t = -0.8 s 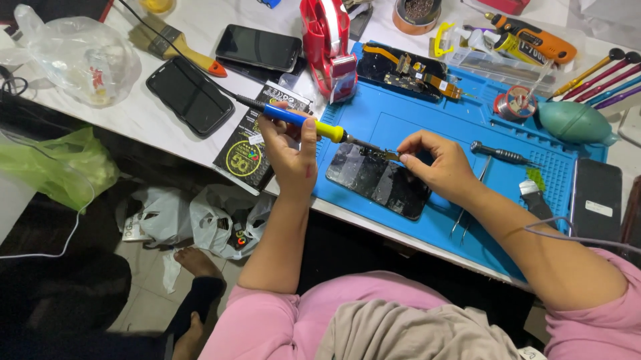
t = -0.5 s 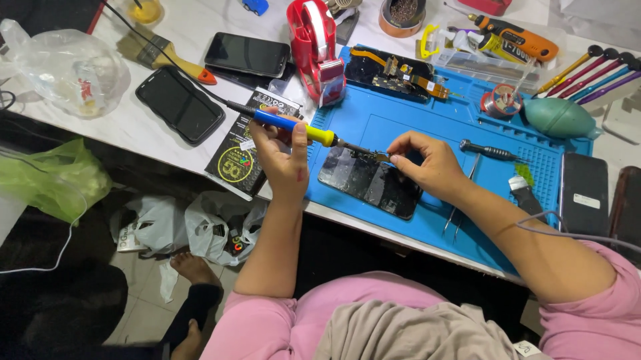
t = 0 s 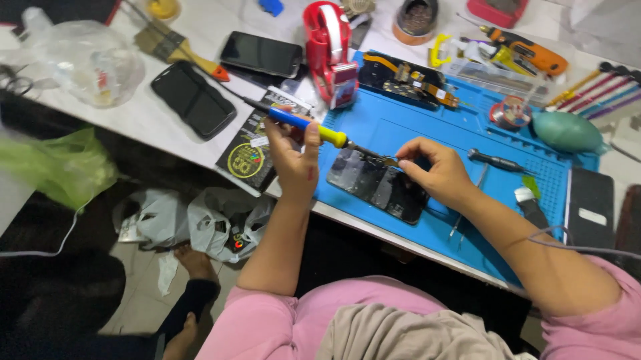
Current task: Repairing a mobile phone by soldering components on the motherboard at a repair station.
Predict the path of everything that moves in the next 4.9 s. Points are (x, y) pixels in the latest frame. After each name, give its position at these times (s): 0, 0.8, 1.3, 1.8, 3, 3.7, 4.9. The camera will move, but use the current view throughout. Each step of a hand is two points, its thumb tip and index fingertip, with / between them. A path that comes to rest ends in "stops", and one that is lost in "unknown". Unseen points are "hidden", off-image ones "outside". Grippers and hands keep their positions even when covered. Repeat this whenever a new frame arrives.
blue and yellow soldering iron: (306, 125) (291, 131) (300, 129) (306, 129) stops
small phone circuit board: (383, 161) (383, 158) (376, 171) (379, 177) (380, 180) (376, 178) (373, 182)
left hand: (311, 125)/(287, 109) (293, 128)/(266, 113) (303, 124)/(280, 107) (307, 124)/(286, 103) stops
right hand: (401, 163)/(397, 154) (403, 159)/(399, 151) (397, 165)/(391, 159) (397, 164)/(390, 161) stops

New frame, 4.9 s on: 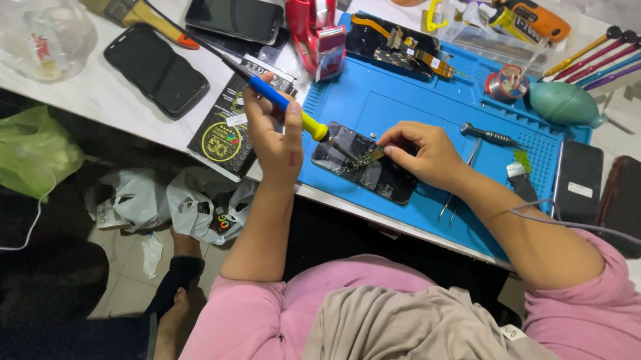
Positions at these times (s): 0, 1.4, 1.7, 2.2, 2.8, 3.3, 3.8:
blue and yellow soldering iron: (289, 107) (274, 105) (274, 105) (280, 108) (285, 113) stops
left hand: (292, 102)/(268, 75) (276, 104)/(251, 81) (272, 102)/(243, 78) (282, 105)/(259, 79) (289, 110)/(265, 84) (291, 107)/(267, 81) (290, 108)/(271, 80)

